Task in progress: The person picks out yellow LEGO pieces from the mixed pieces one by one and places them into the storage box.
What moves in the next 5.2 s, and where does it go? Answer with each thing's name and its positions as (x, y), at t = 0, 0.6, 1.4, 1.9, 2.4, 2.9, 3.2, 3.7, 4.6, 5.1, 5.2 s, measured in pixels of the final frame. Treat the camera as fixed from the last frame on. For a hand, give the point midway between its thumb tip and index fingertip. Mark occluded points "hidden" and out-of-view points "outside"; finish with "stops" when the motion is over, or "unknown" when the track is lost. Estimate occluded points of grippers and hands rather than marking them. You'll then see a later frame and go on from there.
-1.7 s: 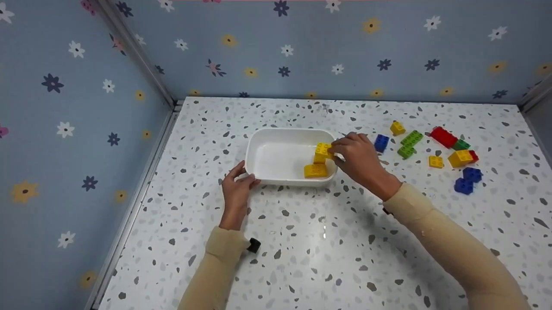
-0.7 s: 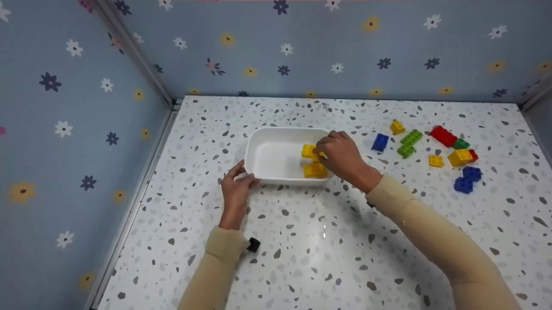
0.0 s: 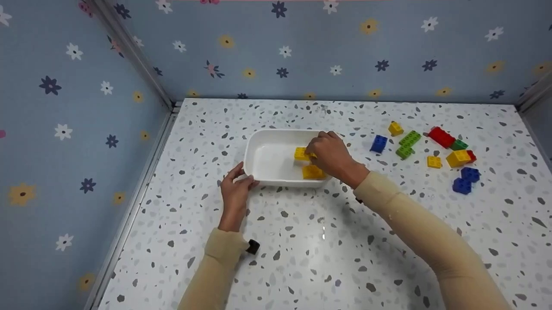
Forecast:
right hand: (302, 152) (297, 151) (295, 152) (295, 152) (297, 154) (297, 153) (300, 154) (309, 152) (332, 152) (342, 155) (344, 155)

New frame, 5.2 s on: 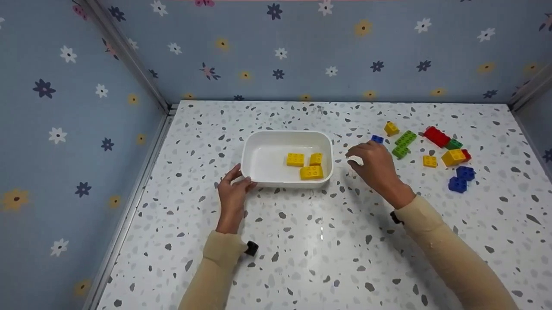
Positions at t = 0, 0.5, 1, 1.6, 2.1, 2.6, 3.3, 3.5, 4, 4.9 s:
right hand: (341, 155) (354, 158) (367, 161) (383, 164) (393, 163) (401, 162) (411, 163) (414, 161) (419, 160) (421, 159)

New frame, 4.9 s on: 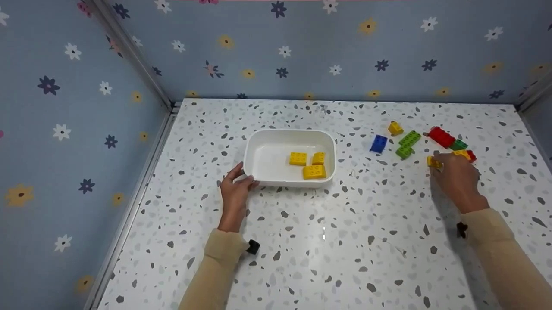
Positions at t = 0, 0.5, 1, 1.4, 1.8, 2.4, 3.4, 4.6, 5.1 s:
small square yellow LEGO brick: (433, 161) (432, 161) (432, 164) (430, 164) (424, 160) (412, 158) (397, 156) (380, 156) (371, 157)
right hand: (425, 160) (428, 161) (429, 163) (427, 162) (422, 161) (408, 158) (392, 156) (375, 157) (368, 158)

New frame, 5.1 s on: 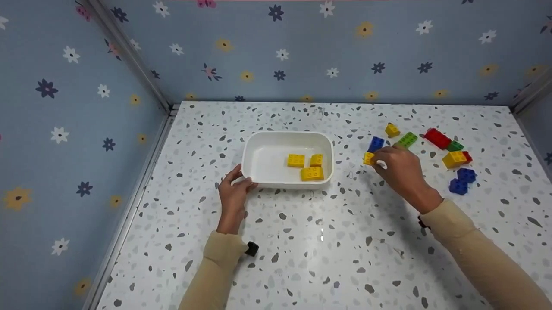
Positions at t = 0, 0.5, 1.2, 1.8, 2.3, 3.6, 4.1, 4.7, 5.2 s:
small square yellow LEGO brick: (368, 158) (362, 157) (347, 155) (332, 156) (319, 160) (299, 166) (294, 171) (293, 174) (293, 176)
right hand: (365, 159) (359, 158) (344, 156) (328, 157) (313, 159) (294, 164) (289, 166) stops

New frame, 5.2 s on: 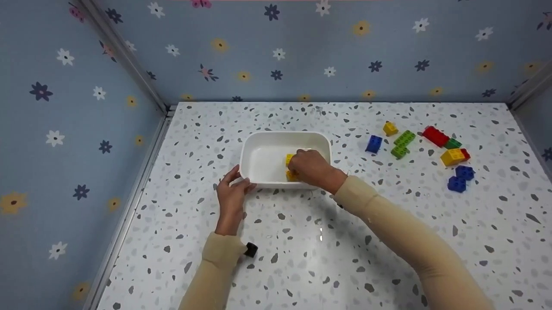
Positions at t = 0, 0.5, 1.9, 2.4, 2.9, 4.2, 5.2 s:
right hand: (288, 169) (290, 169) (308, 160) (321, 158) (335, 159) (369, 161) (391, 164)

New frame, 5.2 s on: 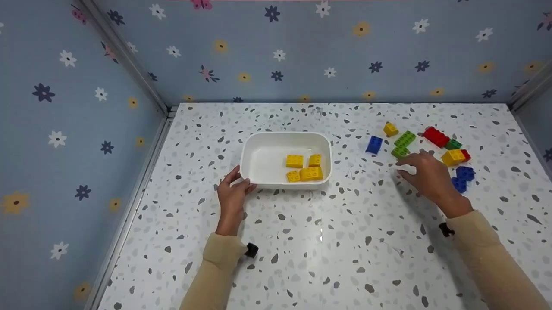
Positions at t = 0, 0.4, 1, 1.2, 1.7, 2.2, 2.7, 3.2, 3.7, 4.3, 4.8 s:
right hand: (391, 164) (401, 162) (410, 161) (412, 161) (418, 161) (424, 160) (432, 158) (440, 156) (449, 154) (453, 155) (453, 155)

